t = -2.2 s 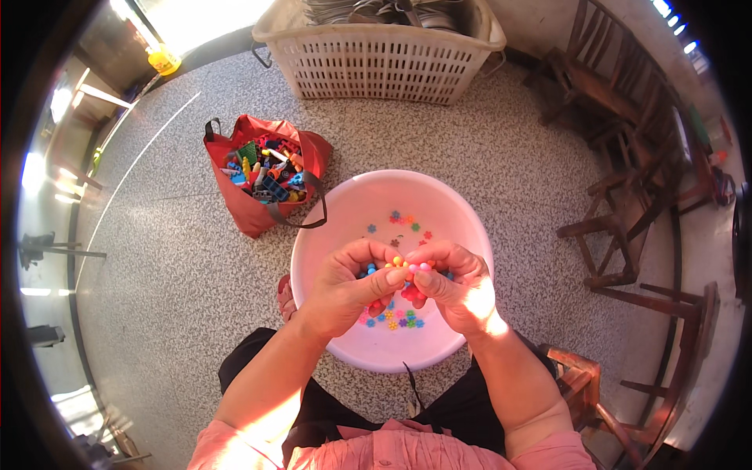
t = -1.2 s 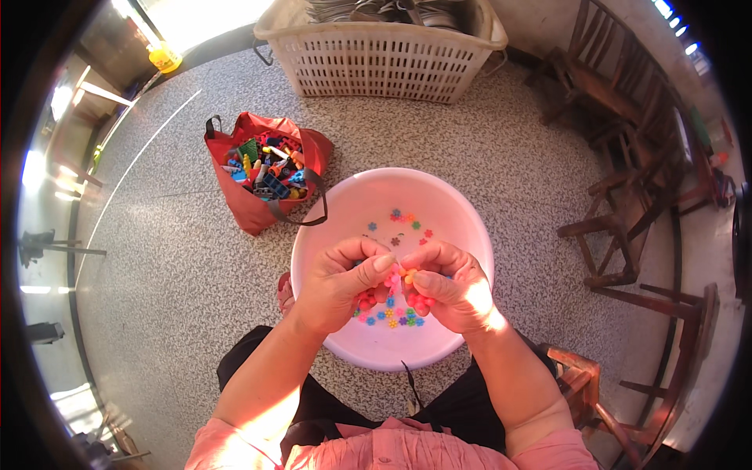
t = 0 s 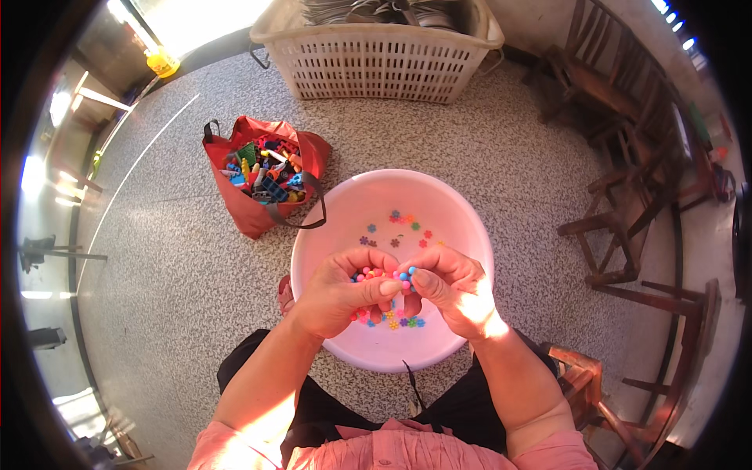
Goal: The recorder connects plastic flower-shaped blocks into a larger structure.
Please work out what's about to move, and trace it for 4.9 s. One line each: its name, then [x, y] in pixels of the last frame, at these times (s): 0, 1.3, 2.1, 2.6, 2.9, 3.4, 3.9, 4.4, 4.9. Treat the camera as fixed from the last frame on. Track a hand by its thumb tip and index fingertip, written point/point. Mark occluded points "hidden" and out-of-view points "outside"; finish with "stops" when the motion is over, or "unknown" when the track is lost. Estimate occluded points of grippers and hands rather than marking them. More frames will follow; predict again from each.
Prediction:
bunch of blue, red and orange flower blocks: [376, 288] [336, 254] [291, 269] [328, 288] [363, 302] [395, 307] [383, 305] [378, 303] [376, 301]
pink flower blocks: hidden hidden hidden hidden [412, 286] [425, 282] [449, 274] [447, 286] [450, 282]
left hand: [395, 281]/[395, 271] [330, 226]/[343, 220] [278, 241]/[293, 238] [349, 247]/[357, 262] [388, 273]/[395, 277] [411, 279]/[420, 286] [391, 262]/[408, 283] [391, 258]/[402, 279] [377, 252]/[406, 281]
right hand: [417, 274]/[405, 272] [436, 265]/[437, 251] [398, 327]/[396, 324] [385, 280]/[385, 265] [417, 300]/[415, 263] [439, 283]/[440, 266] [467, 256]/[443, 253] [410, 290]/[407, 269] [452, 277]/[438, 255]

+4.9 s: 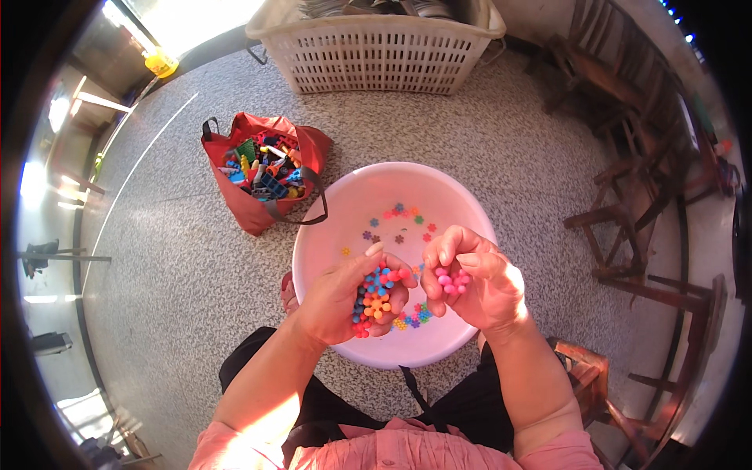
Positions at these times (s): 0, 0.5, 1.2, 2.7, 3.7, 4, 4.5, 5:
bunch of blue, red and orange flower blocks: [375, 300] [382, 306] [296, 259] [363, 300] [380, 313] [374, 306] stops
chain of green, yellow and blue flower blocks: hidden hidden hidden [407, 277] [393, 332] [384, 323] [384, 318] [382, 302]
left hand: [375, 248]/[406, 278] [391, 259]/[404, 289] [263, 211]/[306, 218] [397, 271]/[405, 280] [411, 303]/[421, 304] [396, 283]/[412, 292] [402, 285]/[405, 293] [382, 255]/[404, 274]
right hand: [454, 274]/[439, 251] [414, 284]/[412, 274] [427, 273]/[430, 262] [397, 297]/[398, 251] [430, 299]/[420, 290] [463, 257]/[430, 243] [420, 281]/[413, 275] [414, 283]/[408, 271]

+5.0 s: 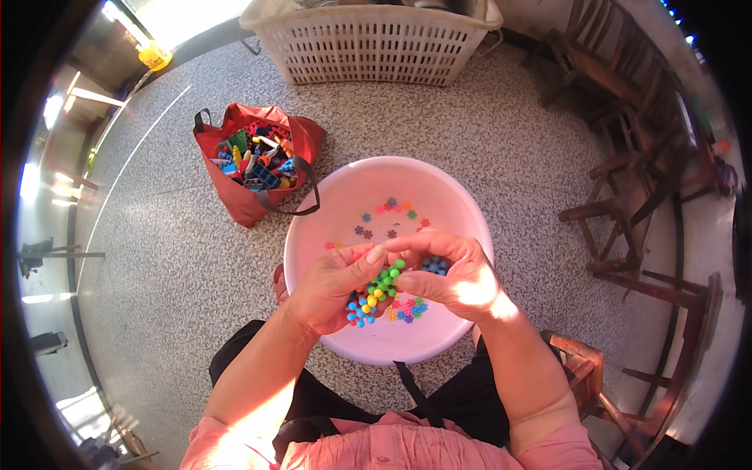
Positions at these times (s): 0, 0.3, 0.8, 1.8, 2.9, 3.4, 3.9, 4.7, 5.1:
bunch of blue, red and orange flower blocks: [367, 300] [361, 295] [363, 301] [366, 295] [311, 256] [301, 249] [282, 250] [243, 259] [247, 260]
chain of green, yellow and blue flower blocks: [376, 293] [387, 280] [377, 283] [378, 278] hidden hidden hidden hidden hidden
left hand: [376, 244]/[398, 264] [384, 260]/[393, 271] [369, 244]/[395, 277] [358, 236]/[389, 276] [303, 216]/[333, 208] [287, 213]/[310, 218] [269, 211]/[288, 201] [230, 236]/[242, 229] [238, 234]/[249, 228]
right hand: [408, 273]/[402, 261] [408, 267]/[404, 257] [455, 244]/[432, 236] [415, 268]/[403, 258] [439, 278]/[437, 272] [409, 330]/[409, 320] [404, 301]/[403, 298] [383, 326]/[382, 318] [392, 262]/[397, 260]

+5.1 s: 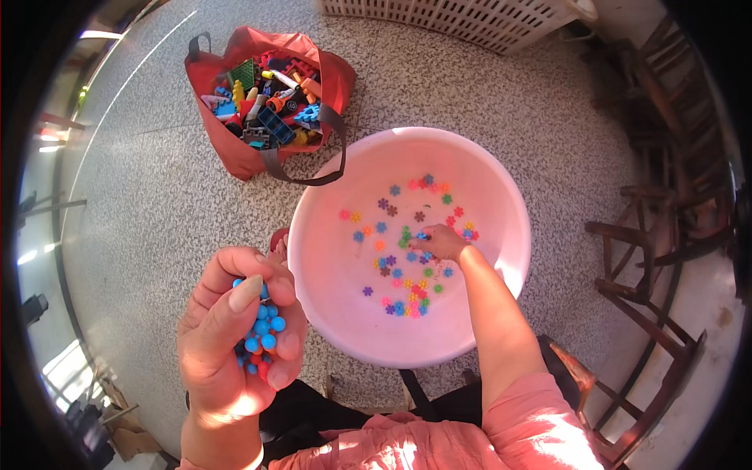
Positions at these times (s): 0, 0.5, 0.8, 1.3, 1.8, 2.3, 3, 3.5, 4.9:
bunch of blue, red and orange flower blocks: [259, 329] [278, 309] [293, 324] [313, 336] [331, 323] [413, 304] [465, 323] [495, 350] [468, 267]
bunch of multicolored flower blocks: hidden hidden hidden hidden [416, 270] [500, 337] hidden hidden hidden
left hand: [237, 277]/[258, 262] [260, 273]/[277, 260] [274, 286]/[291, 270] [293, 288]/[309, 278] [313, 268]/[350, 250] [441, 296]/[444, 265] [469, 333]/[470, 306] [491, 359]/[499, 330] [444, 270]/[448, 251]
right hand: [416, 245]/[419, 242] [417, 202]/[414, 190] [404, 263]/[402, 257] [450, 232]/[454, 220] [409, 262]/[407, 257] [505, 323]/[495, 307] [533, 331]/[520, 308] [536, 358]/[525, 320] unknown

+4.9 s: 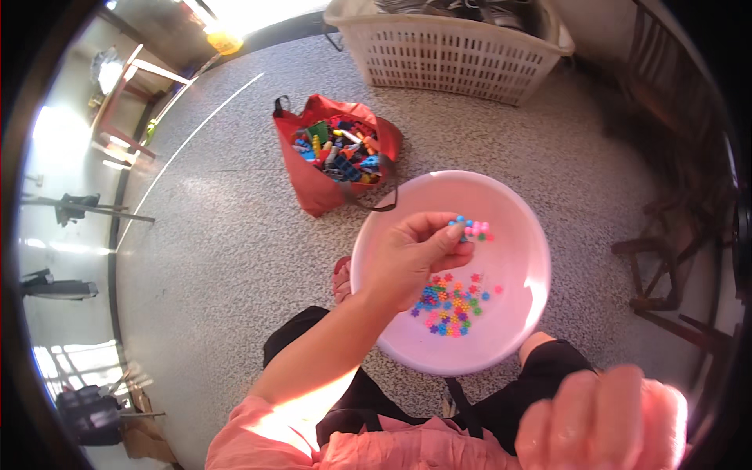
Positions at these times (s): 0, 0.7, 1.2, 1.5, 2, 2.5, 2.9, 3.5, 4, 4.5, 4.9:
bunch of blue, red and orange flower blocks: [468, 229] [477, 231] [409, 209] [433, 217] [431, 229] [447, 224] [442, 221] [464, 246] [501, 270] [507, 275] [505, 287]
bunch of multicolored flower blocks: hidden hidden hidden hidden hidden hidden [469, 283] [515, 264] [537, 275] [549, 279] [544, 285]
left hand: [451, 227]/[456, 223] [463, 225]/[473, 225] [396, 207]/[414, 203] [415, 219]/[428, 209] [413, 231]/[423, 229] [434, 220]/[446, 207] [429, 221]/[448, 208] [451, 245]/[465, 227] [490, 276]/[494, 256] [495, 283]/[506, 264] [495, 290]/[507, 275]
right hand: [630, 435]/[583, 428] [363, 418]/[358, 375] [456, 314]/[466, 275] [454, 250]/[452, 235] [430, 289]/[429, 285] [451, 295]/[449, 294] [467, 269]/[457, 272] [515, 250]/[504, 245] [527, 283]/[526, 266] [535, 285]/[543, 268] [533, 291]/[536, 274]

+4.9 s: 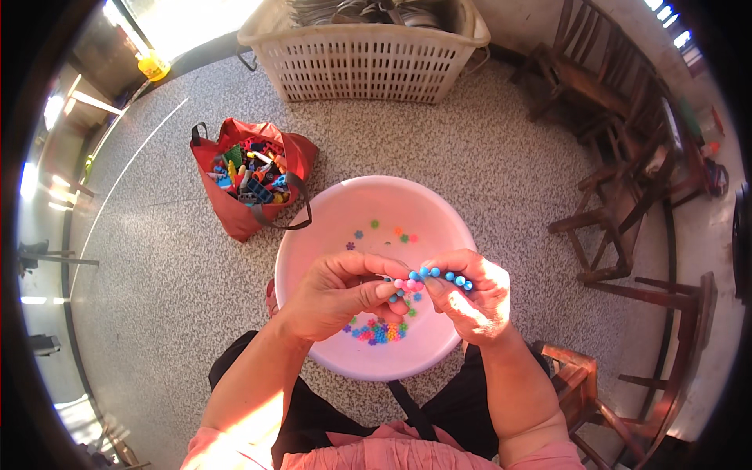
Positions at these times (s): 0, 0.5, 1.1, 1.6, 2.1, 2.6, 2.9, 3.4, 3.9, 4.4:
bunch of blue, red and orange flower blocks: [401, 287] [399, 286] [388, 277] [387, 279] [387, 281] [388, 263] [392, 265] [384, 275] [385, 283] [388, 284]
bunch of multicolored flower blocks: [443, 278] [444, 282] [442, 283] [434, 287] [429, 288] [441, 292] [442, 286] [438, 292] [447, 304] [440, 317]
left hand: [389, 292]/[402, 275] [389, 285]/[405, 271] [390, 292]/[400, 258] [390, 292]/[397, 261] [392, 289]/[401, 267] [369, 265]/[383, 251] [371, 266]/[388, 248] [383, 282]/[397, 262] [386, 299]/[390, 270] [393, 304]/[397, 275]
right hand: [433, 286]/[432, 269] [435, 290]/[431, 276] [426, 291]/[429, 274] [422, 289]/[422, 266] [419, 290]/[414, 266] [441, 274]/[417, 265] [446, 270]/[419, 248] [444, 272]/[423, 265] [441, 277]/[437, 278] [430, 290]/[431, 291]

